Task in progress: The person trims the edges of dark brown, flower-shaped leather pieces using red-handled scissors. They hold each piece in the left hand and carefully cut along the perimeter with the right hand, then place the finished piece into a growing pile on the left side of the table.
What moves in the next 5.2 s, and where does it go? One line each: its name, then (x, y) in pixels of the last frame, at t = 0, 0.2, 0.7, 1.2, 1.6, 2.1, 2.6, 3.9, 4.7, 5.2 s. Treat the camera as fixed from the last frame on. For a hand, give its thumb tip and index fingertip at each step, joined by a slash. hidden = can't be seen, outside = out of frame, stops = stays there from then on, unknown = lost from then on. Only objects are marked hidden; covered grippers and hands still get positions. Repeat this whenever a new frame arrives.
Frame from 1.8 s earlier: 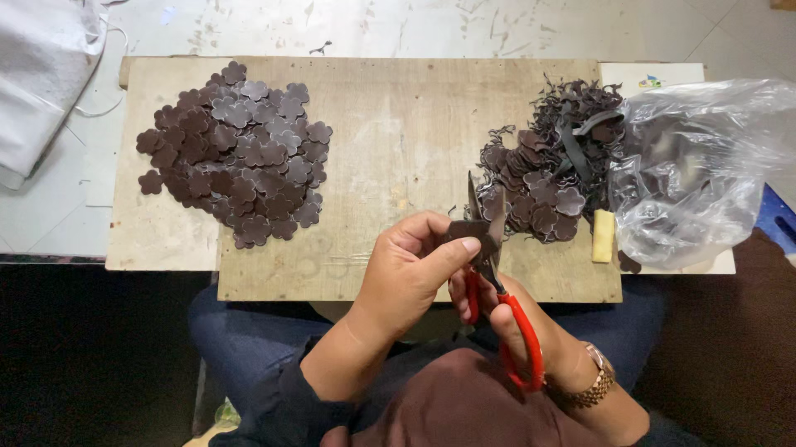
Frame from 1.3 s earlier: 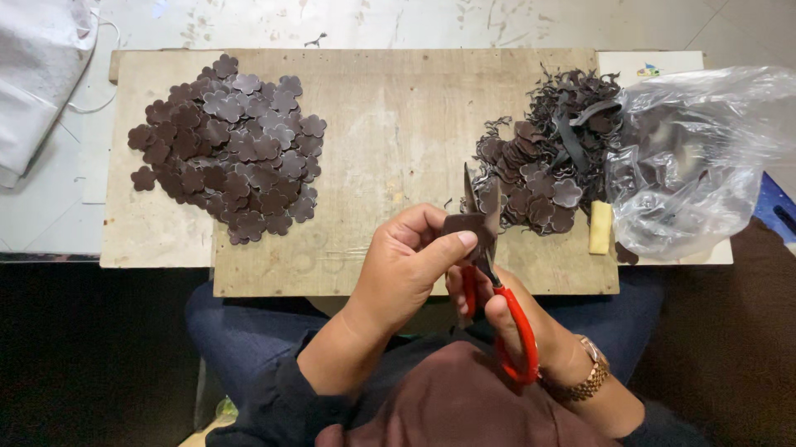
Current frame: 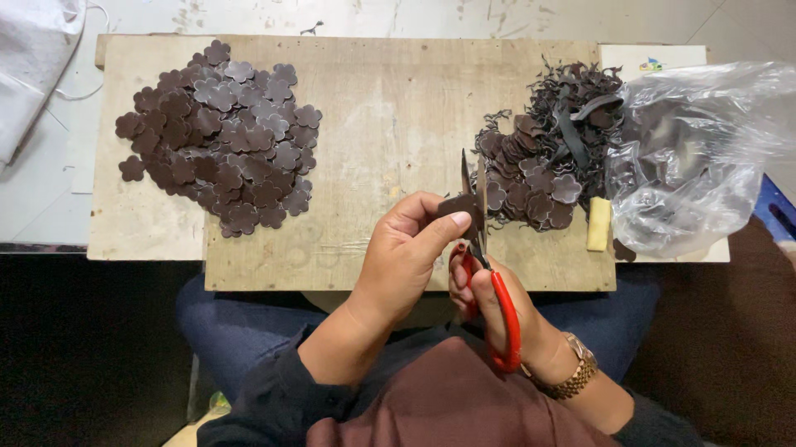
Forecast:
red-handled scissors: (479, 256) (479, 255) (476, 256) (473, 257) (470, 255) (479, 249) (475, 262) (471, 258) (463, 257) (462, 257)
dark brown flower-shaped leather piece: (459, 214) (459, 211) (450, 210) (437, 201) (433, 191) (425, 191) (446, 203) (442, 198) stops
left hand: (458, 218)/(459, 220) (455, 213)/(461, 217) (444, 210)/(450, 210) (435, 200)/(438, 203) (433, 195)/(435, 191) (426, 193)/(429, 188) (446, 210)/(448, 198) (445, 208)/(442, 192) (434, 204)/(429, 185) (436, 211)/(430, 189)
right hand: (481, 273)/(458, 288) (486, 273)/(462, 288) (482, 277)/(465, 294) (479, 279)/(466, 298) (476, 277)/(465, 297) (483, 271)/(456, 284) (483, 296)/(444, 286) (481, 282)/(455, 295) (479, 282)/(458, 294) (473, 282)/(445, 293)

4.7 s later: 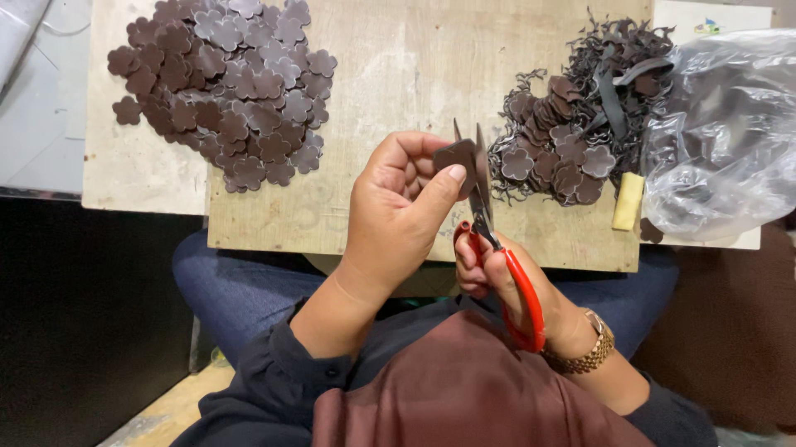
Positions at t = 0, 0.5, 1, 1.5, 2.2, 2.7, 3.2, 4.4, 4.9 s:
red-handled scissors: (483, 230) (481, 230) (482, 230) (491, 238) (494, 242) (498, 241) (501, 237) (492, 229) (490, 230)
dark brown flower-shaped leather piece: (455, 164) (458, 167) (458, 169) (467, 186) (473, 195) (477, 193) (482, 195) (475, 188) (466, 186)
left hand: (456, 171)/(452, 149) (458, 178)/(452, 154) (459, 177)/(451, 156) (467, 191)/(460, 178) (470, 201)/(467, 194) (471, 197)/(470, 197) (479, 195)/(475, 200) (470, 189)/(469, 187) (463, 184)/(461, 182)
right hand: (499, 257)/(471, 268) (493, 257)/(458, 267) (492, 254)/(463, 269) (516, 276)/(467, 278) (518, 280)/(456, 268) (530, 284)/(450, 255) (536, 277)/(453, 257) (506, 256)/(474, 266) (501, 254)/(476, 268)

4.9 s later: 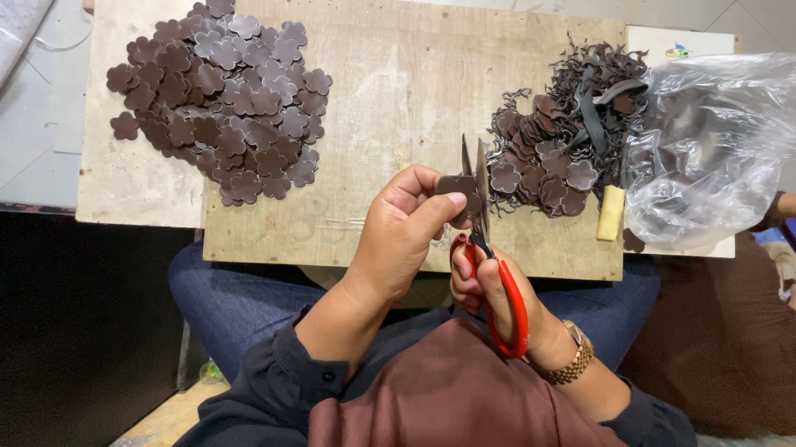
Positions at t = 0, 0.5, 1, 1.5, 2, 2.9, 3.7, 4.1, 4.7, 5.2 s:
red-handled scissors: (481, 240) (475, 242) (474, 244) (473, 245) (474, 241) (470, 246) stops
dark brown flower-shaped leather piece: (458, 197) (439, 191) (435, 192) (430, 192) (433, 189) (438, 193) (437, 196) (437, 194) (438, 195) (447, 202)
left hand: (455, 196)/(453, 194) (444, 191)/(442, 185) (448, 192)/(449, 188) (444, 191)/(444, 188) (440, 190)/(444, 181) (441, 200)/(424, 161) (440, 202)/(420, 166) (433, 195)/(415, 164) (436, 199)/(415, 166) (447, 207)/(428, 176)
right hand: (492, 263)/(468, 278) (482, 265)/(467, 283) (483, 269)/(462, 281) (479, 268)/(466, 283) (479, 266)/(460, 278) (484, 277)/(447, 274) (484, 271)/(469, 294) (481, 272)/(470, 295) (479, 273)/(466, 292) (487, 287)/(453, 285)

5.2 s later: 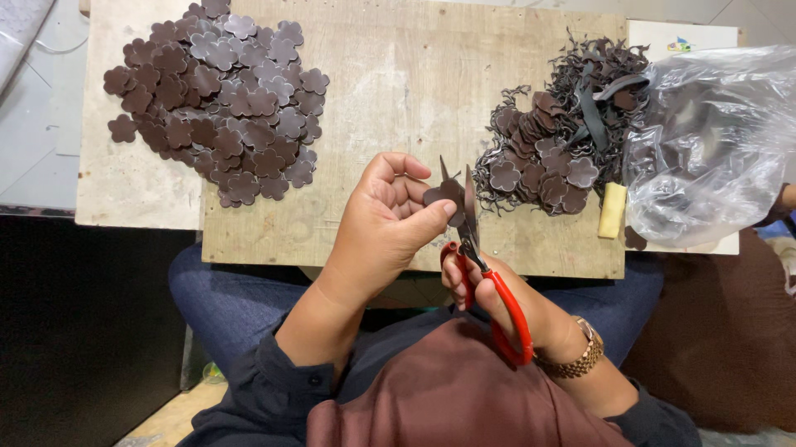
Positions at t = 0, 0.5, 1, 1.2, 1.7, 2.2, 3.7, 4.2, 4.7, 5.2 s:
dark brown flower-shaped leather piece: (445, 201) (453, 205) (459, 210) (458, 206) (457, 209) (460, 204) (432, 187) (424, 185) (437, 187) (444, 191)
left hand: (446, 207)/(426, 175) (453, 209)/(445, 195) (456, 208)/(452, 202) (452, 207)/(451, 201) (452, 206)/(453, 201) (456, 202)/(454, 203) (434, 191)/(437, 185) (427, 188)/(428, 184) (441, 198)/(437, 181) (450, 202)/(440, 185)
right hand: (486, 287)/(453, 284) (497, 281)/(456, 284) (509, 282)/(443, 283) (510, 283)/(443, 277) (492, 264)/(449, 266) (489, 261)/(468, 277) (480, 265)/(472, 287) (470, 264)/(466, 283) (477, 285)/(444, 277) (478, 281)/(450, 277)

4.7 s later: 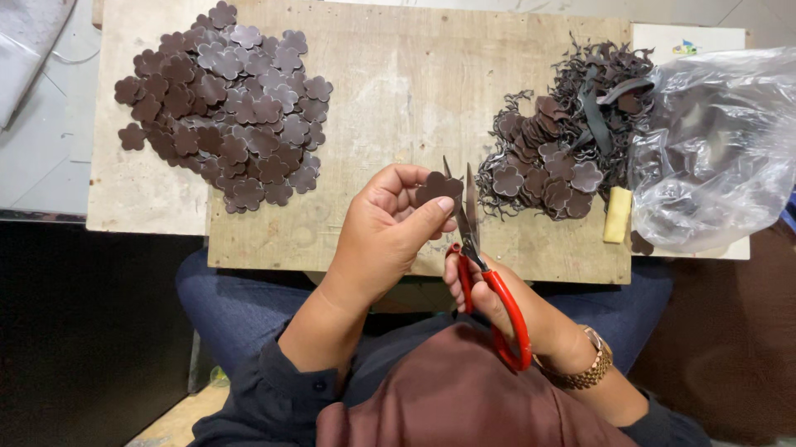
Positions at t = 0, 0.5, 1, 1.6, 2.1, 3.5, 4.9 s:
dark brown flower-shaped leather piece: (439, 192) (446, 196) (443, 193) (443, 188) (443, 187) (451, 195) (468, 212)
left hand: (443, 203)/(439, 186) (452, 207)/(442, 190) (448, 201)/(440, 188) (441, 197)/(433, 185) (440, 194)/(432, 181) (451, 203)/(440, 187) (463, 212)/(462, 212)
right hand: (479, 290)/(447, 283) (480, 287)/(453, 282) (485, 272)/(469, 291) (487, 274)/(475, 293) (479, 276)/(472, 295) (489, 287)/(460, 283) (505, 282)/(449, 279)

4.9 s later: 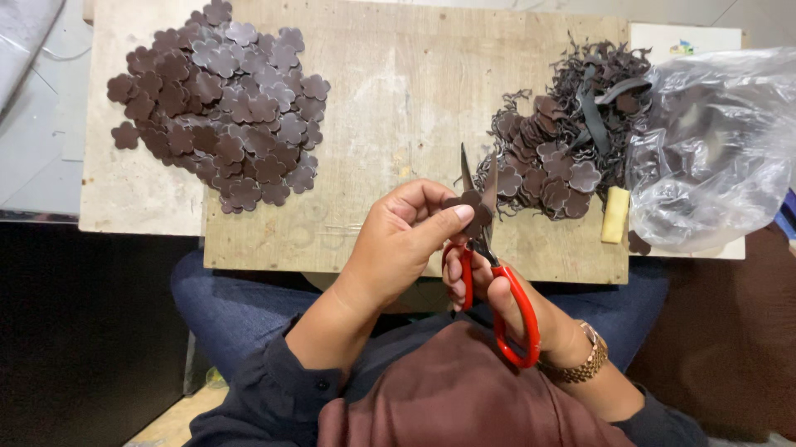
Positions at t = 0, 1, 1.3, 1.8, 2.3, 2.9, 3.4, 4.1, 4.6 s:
dark brown flower-shaped leather piece: (466, 212) (455, 206) (446, 204) (440, 212) (438, 212) (436, 213) (439, 212) (433, 213) (431, 214)
left hand: (461, 212)/(460, 212) (452, 206)/(449, 206) (442, 204)/(442, 198) (436, 204)/(437, 212) (437, 203)/(433, 213) (433, 203)/(431, 210) (439, 204)/(440, 209) (437, 206)/(436, 213) (437, 207)/(435, 215)
right hand: (504, 283)/(447, 279) (490, 265)/(472, 285) (488, 263)/(464, 283) (482, 280)/(457, 289) (484, 278)/(452, 282) (478, 276)/(467, 296) (481, 282)/(454, 288) (479, 279)/(463, 294) (479, 280)/(459, 292)

